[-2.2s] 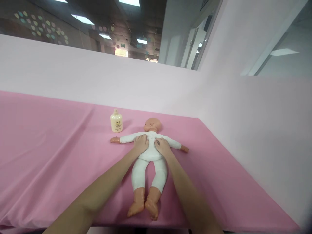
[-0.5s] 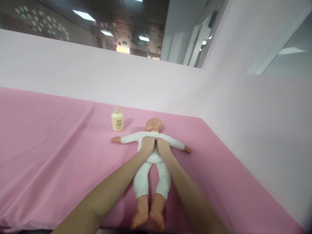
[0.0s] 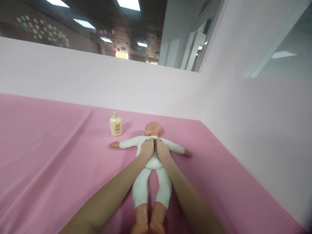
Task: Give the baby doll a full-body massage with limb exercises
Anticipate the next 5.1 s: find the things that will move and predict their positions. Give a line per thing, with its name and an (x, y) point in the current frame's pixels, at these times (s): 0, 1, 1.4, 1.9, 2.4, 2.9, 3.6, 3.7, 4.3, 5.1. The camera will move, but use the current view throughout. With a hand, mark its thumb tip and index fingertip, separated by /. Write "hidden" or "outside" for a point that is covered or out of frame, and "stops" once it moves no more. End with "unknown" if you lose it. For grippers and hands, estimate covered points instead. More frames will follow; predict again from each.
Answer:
left hand: (152, 143)/(152, 142) (152, 138)/(151, 141) (151, 154)/(152, 147) (145, 157)/(151, 148) (151, 148)/(148, 145) (150, 142)/(148, 142) (148, 138)/(147, 141) (148, 138)/(147, 140) (139, 139)/(137, 140) (150, 142)/(149, 136)
right hand: (158, 143)/(156, 141) (156, 140)/(157, 143) (157, 157)/(156, 149) (164, 153)/(159, 151) unknown

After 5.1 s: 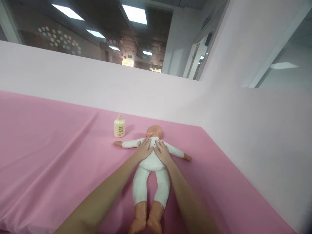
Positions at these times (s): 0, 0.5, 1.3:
left hand: (151, 144)/(149, 138) (134, 145)/(132, 139) (127, 142)/(124, 139)
right hand: (157, 146)/(157, 140) (174, 150)/(175, 147) (181, 149)/(183, 148)

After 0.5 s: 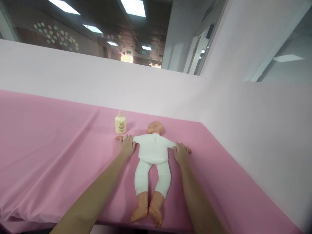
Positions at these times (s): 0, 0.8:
left hand: (135, 141)/(134, 136) (128, 138)/(126, 136)
right hand: (175, 146)/(175, 143) (181, 144)/(183, 144)

